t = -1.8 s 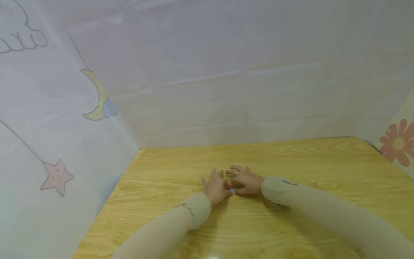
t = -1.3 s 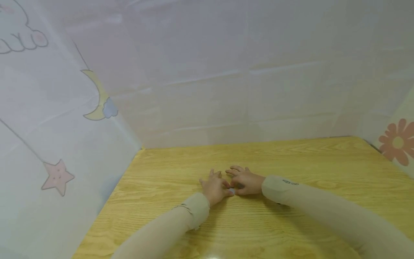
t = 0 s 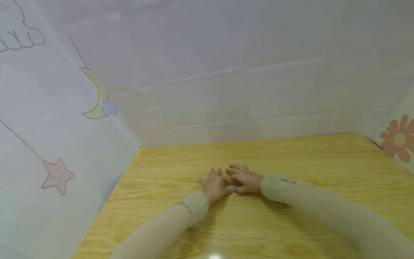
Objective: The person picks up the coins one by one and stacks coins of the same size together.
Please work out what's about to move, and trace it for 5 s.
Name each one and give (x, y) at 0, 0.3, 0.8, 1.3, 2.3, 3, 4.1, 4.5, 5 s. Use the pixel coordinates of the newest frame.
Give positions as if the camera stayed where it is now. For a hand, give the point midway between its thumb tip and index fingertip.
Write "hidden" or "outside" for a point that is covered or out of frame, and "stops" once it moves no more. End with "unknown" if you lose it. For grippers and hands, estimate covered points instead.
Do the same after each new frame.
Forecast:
silver coin: (231, 188) (231, 188) (232, 189) (232, 188) (232, 187) (233, 185) (246, 186) (253, 189) (259, 190)
left hand: (236, 189) (236, 189) (235, 191) (236, 190) (237, 190) (238, 187) (251, 190) (257, 192) (264, 193)
right hand: (237, 189) (237, 189) (236, 191) (237, 190) (238, 189) (237, 189) (252, 190) (258, 192) (265, 193)

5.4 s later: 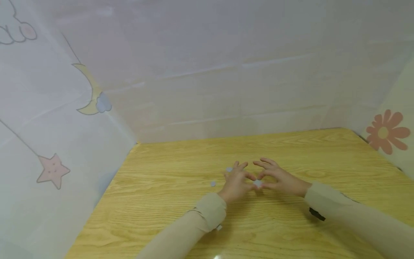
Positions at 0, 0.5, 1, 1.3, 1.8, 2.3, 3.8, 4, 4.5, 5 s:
silver coin: (258, 184) (266, 186) (273, 189) (277, 191) (281, 194) stops
left hand: (262, 187) (269, 189) (277, 192) (282, 194) (271, 193) (253, 190) (233, 171) stops
right hand: (264, 187) (271, 189) (278, 193) (282, 196) (287, 198) (284, 196) stops

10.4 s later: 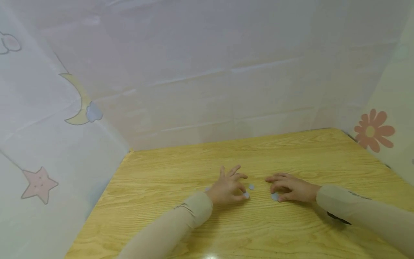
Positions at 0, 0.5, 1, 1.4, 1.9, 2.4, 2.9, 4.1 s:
silver coin: (246, 196) (253, 197) (257, 199) (262, 199) (268, 198) (273, 197) (272, 197) (275, 196)
left hand: (250, 198) (257, 200) (261, 201) (267, 201) (272, 202) (276, 201) (271, 200) (275, 200)

